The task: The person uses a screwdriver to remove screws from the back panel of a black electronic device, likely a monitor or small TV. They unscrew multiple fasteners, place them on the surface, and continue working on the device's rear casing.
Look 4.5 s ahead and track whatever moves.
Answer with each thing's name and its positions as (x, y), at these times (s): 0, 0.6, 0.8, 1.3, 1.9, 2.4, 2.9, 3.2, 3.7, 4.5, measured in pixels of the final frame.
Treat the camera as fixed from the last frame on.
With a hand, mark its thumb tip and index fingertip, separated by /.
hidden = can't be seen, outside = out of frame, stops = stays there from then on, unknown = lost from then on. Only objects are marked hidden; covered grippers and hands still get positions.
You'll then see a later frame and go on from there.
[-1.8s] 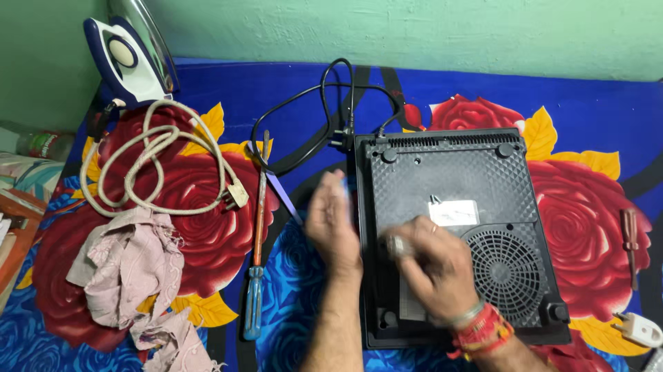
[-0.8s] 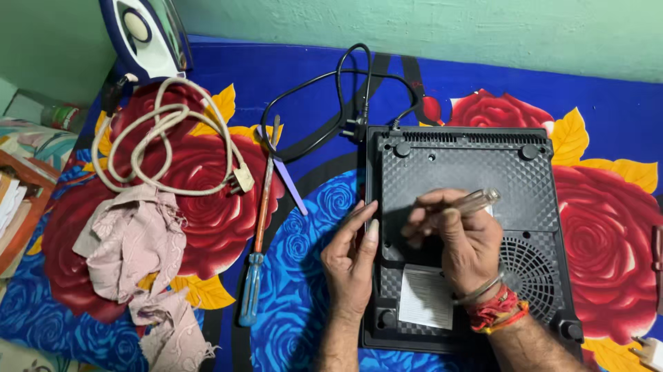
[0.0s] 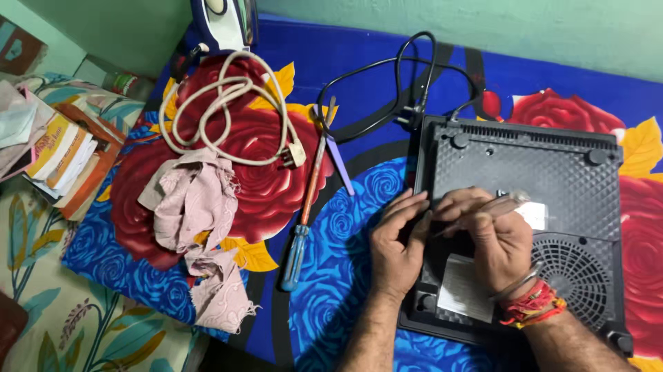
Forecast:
small clear-handled screwdriver: (487, 212) (467, 205) (459, 210) (468, 203) (461, 203) (456, 199) (457, 199) (467, 182) (460, 194) (458, 200)
left hand: (426, 217)/(426, 203) (443, 233)/(438, 212) (444, 219)/(439, 209) (442, 220)/(438, 209) (447, 215)/(438, 208) (444, 212)/(438, 203) (445, 213)/(440, 203) (450, 219)/(441, 201) (453, 220)/(443, 200) (443, 213)/(435, 206)
right hand: (475, 214)/(450, 232) (445, 215)/(445, 218) (441, 215)/(439, 219) (440, 214)/(442, 209) (459, 207)/(456, 178) (448, 207)/(461, 189) (449, 210)/(457, 179) (469, 191)/(471, 156) (451, 203)/(463, 171) (454, 202)/(458, 178)

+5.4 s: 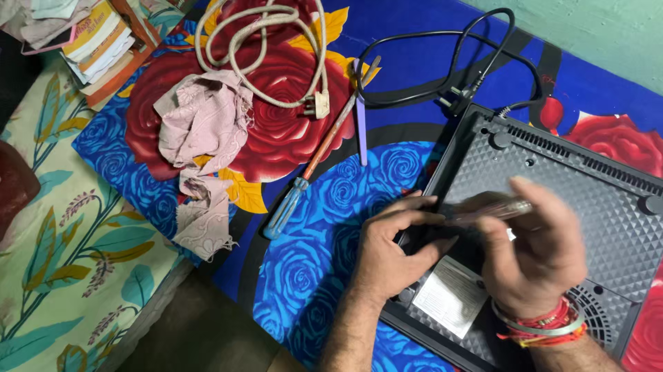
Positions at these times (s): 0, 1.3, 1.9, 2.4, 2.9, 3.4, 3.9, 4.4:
small clear-handled screwdriver: (483, 214) (469, 207) (463, 224) (470, 210) (470, 217) (454, 220) (458, 224) (459, 223)
right hand: (479, 215)/(515, 182) (459, 217)/(484, 179) (449, 228)/(475, 201) (467, 218)/(484, 185) (459, 221)/(482, 194) (447, 218)/(464, 193) (451, 222)/(467, 201) (430, 229)/(473, 187)

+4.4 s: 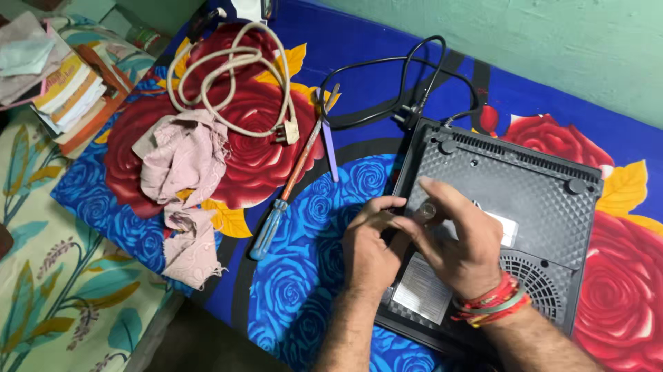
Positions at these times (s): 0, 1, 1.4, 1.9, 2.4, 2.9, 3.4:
small clear-handled screwdriver: (424, 213) (392, 231) (398, 228) (398, 227) (387, 227) (397, 226) (393, 228)
left hand: (412, 228)/(412, 223) (401, 235)/(395, 229) (401, 237)/(402, 229) (401, 234)/(398, 228) (393, 235)/(392, 229) (397, 229)/(395, 233) (396, 231)/(396, 225)
right hand: (401, 222)/(429, 182) (393, 242)/(388, 210) (393, 236)/(406, 219) (403, 233)/(402, 212) (393, 246)/(389, 207) (396, 234)/(401, 212) (395, 237)/(393, 215)

